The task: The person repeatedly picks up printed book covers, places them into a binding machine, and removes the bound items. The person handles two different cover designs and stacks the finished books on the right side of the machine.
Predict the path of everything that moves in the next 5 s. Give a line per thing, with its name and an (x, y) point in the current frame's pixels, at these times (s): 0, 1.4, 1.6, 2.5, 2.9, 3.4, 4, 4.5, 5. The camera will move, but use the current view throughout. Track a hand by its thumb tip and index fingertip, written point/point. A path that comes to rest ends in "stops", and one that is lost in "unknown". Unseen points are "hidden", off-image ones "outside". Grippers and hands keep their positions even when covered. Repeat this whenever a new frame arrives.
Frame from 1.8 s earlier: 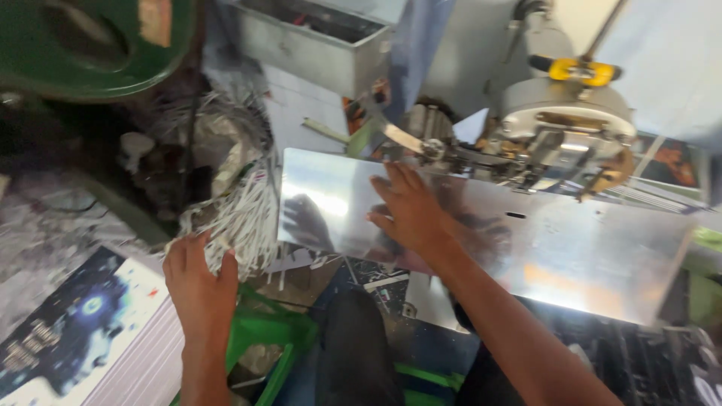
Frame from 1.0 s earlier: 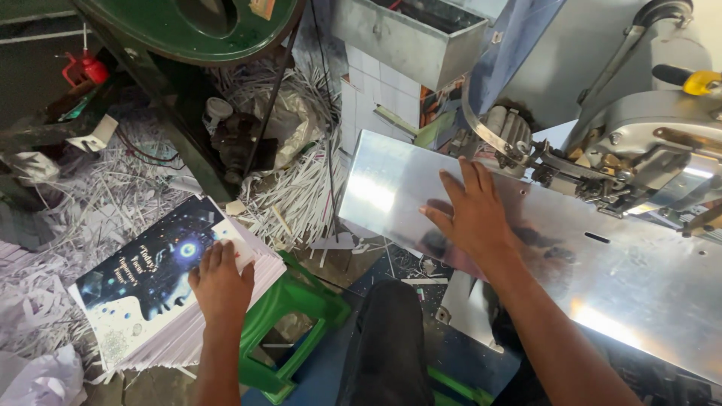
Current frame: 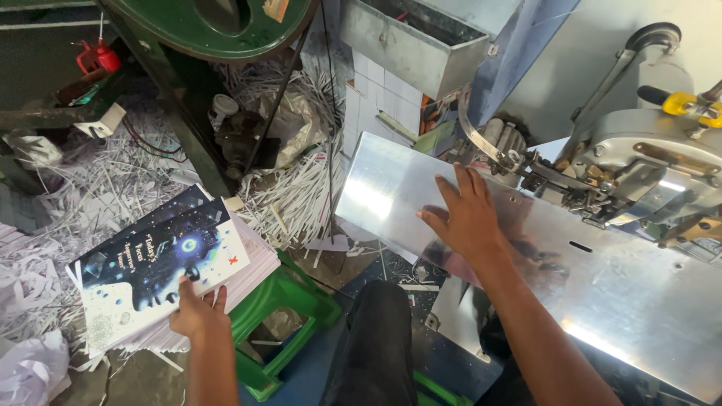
notebook with blue face cover: (161, 271) (322, 198) (352, 197) (405, 195) (400, 193) (381, 191) (337, 173) (345, 164) (379, 176)
left hand: (183, 278)/(187, 284) (296, 185)/(298, 166) (325, 177)/(334, 156) (376, 167)/(370, 151) (325, 169)/(326, 161) (322, 210)/(322, 186) (285, 200)/(284, 180) (267, 156)/(277, 154) (304, 134)/(317, 127)
right hand: (420, 214)/(439, 178) (412, 205)/(438, 155) (421, 216)/(422, 185) (468, 214)/(463, 198) (469, 211)/(464, 200) (451, 204)/(459, 178) (408, 255)/(411, 211) (407, 232)/(401, 217) (438, 195)/(432, 187)

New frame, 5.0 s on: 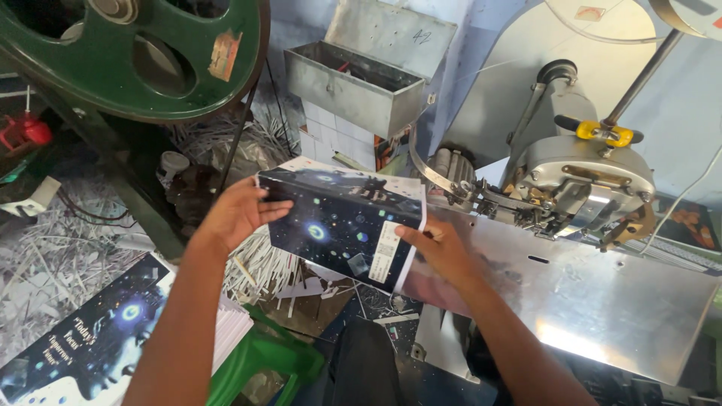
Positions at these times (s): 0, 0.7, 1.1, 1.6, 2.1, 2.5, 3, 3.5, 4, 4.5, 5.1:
notebook with blue face cover: (342, 223) (370, 235) (372, 238) (377, 239) (397, 243) (420, 251) (453, 261) (470, 266) (476, 267) (480, 266) (484, 269)
left hand: (262, 188)/(274, 179) (316, 182)/(316, 189) (316, 197)/(317, 190) (325, 201)/(326, 167) (345, 204)/(347, 173) (372, 209)/(372, 181) (398, 215)/(398, 188) (417, 222)/(417, 189) (422, 225)/(421, 193) (425, 227)/(424, 193) (432, 227)/(431, 189)
right hand: (400, 231)/(394, 223) (429, 218)/(424, 219) (430, 220)/(425, 220) (436, 220)/(432, 222) (465, 230)/(466, 242) (496, 239)/(492, 247) (530, 245)/(527, 251) (550, 250)/(549, 258) (557, 256)/(571, 230) (562, 252)/(571, 234) (568, 254)/(575, 236)

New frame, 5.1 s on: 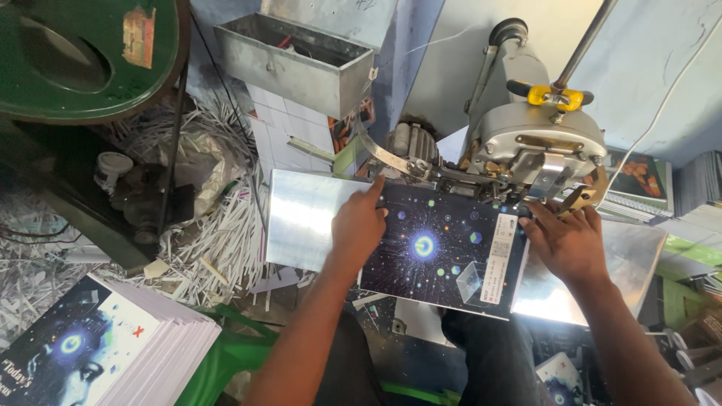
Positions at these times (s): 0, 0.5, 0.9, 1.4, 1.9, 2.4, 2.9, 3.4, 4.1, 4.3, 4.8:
notebook with blue face cover: (443, 249) (486, 256) (499, 259) (514, 263) (539, 265) (557, 268) (564, 268) (585, 272) outside outside outside
left hand: (386, 212)/(381, 172) (423, 218)/(417, 181) (435, 221)/(429, 182) (449, 223)/(442, 193) (469, 238)/(470, 212) (483, 245)/(487, 219) (486, 245)/(494, 217) (499, 261)/(505, 222) (701, 276)/(678, 261) outside/(720, 252) (625, 249)/(621, 248)
right hand: (525, 224)/(532, 203) (570, 234)/(577, 213) (582, 234)/(587, 212) (537, 225)/(546, 211) (529, 230)/(542, 205) (549, 231)/(565, 219) (554, 232)/(571, 220) (580, 254)/(587, 205) outside outside (658, 305)/(662, 267)

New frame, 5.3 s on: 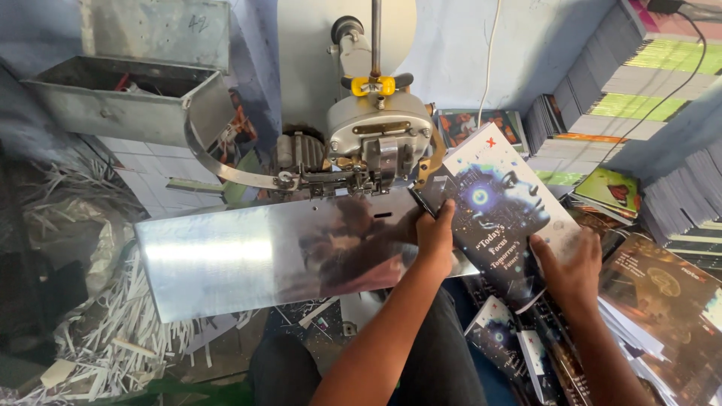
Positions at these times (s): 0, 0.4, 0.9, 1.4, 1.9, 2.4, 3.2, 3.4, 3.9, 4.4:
notebook with blue face cover: (502, 217) (509, 227) (548, 217) (704, 245) (710, 265) (658, 273) (658, 273) (658, 273) hidden hidden
left hand: (448, 204)/(451, 208) (446, 199)/(451, 204) (457, 201)/(461, 206) (460, 214)/(456, 205) (457, 219)/(453, 210) (456, 221)/(451, 210) (433, 231)/(423, 212) (383, 233)/(379, 218) (259, 263)/(256, 246) (70, 377)/(10, 370)
right hand: (538, 242)/(586, 230) (556, 273)/(542, 258) (570, 276)/(565, 263) (692, 294)/(696, 284) (684, 291)/(659, 291) (609, 284)/(595, 289) (519, 211)/(509, 196) (446, 222)/(436, 203) (339, 250)/(332, 220) (312, 247)/(295, 220)

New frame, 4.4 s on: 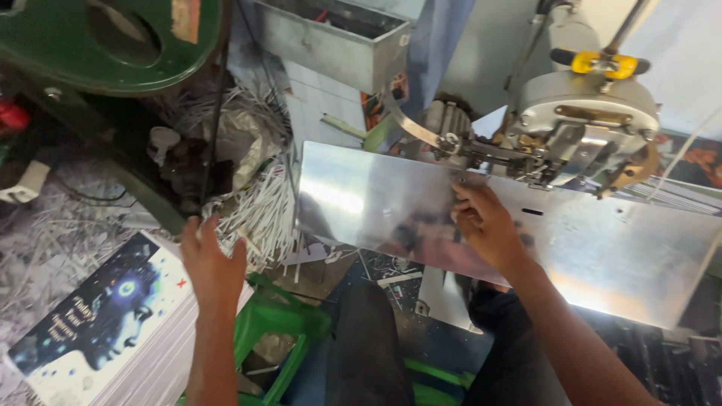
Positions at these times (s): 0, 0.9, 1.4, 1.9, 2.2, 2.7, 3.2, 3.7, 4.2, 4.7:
notebook with blue face cover: (102, 316) (110, 333) (109, 336) (116, 338) (111, 331) (187, 253) (288, 255) (356, 237) (391, 224) (399, 218)
left hand: (242, 242)/(214, 218) (180, 308)/(179, 303) (141, 334)/(154, 331) (138, 340)/(147, 341) (135, 341)/(103, 337) (169, 272)/(145, 262) (253, 249)/(247, 223) (321, 214)/(333, 189) (361, 182)/(375, 153) (325, 183)/(314, 171)
right hand: (460, 216)/(455, 185) (460, 216)/(455, 188) (459, 217)/(454, 190) (460, 217)/(455, 190) (461, 217)/(456, 190) (464, 219)/(459, 193) (446, 228)/(453, 191) (421, 247)/(417, 225) (445, 235)/(441, 222) (453, 236)/(448, 223)

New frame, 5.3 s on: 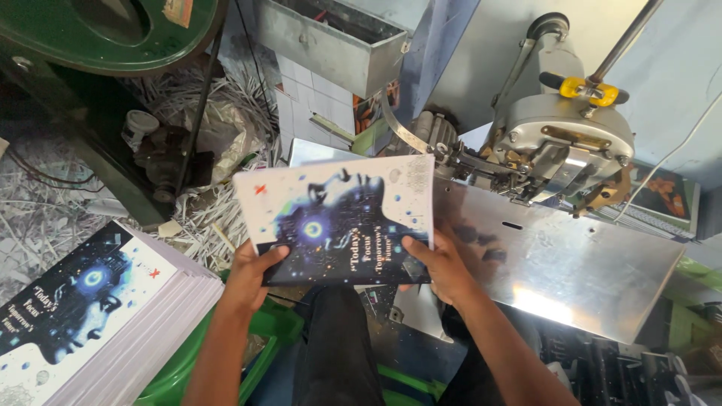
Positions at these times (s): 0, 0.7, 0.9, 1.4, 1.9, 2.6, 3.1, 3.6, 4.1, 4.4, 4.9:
notebook with blue face cover: (341, 223) (287, 215) (274, 200) (311, 184) (341, 203) (359, 207) (396, 219) (433, 232) (458, 235) stops
left hand: (285, 251)/(284, 233) (219, 238)/(222, 222) (182, 200)/(201, 201) (241, 149)/(246, 138) (292, 157)/(283, 151) (307, 163)/(292, 165) (345, 172)/(328, 176) (383, 184)/(366, 189) (409, 190)/(391, 193) stops
right hand: (407, 240)/(400, 228) (376, 276)/(365, 253) (354, 259)/(345, 248) (371, 179)/(365, 176) (400, 180)/(399, 185) (423, 192)/(425, 206) (469, 205)/(468, 219) (512, 217)/(511, 229) (539, 226)/(566, 211) (543, 227)/(552, 201) (541, 229)/(548, 202)

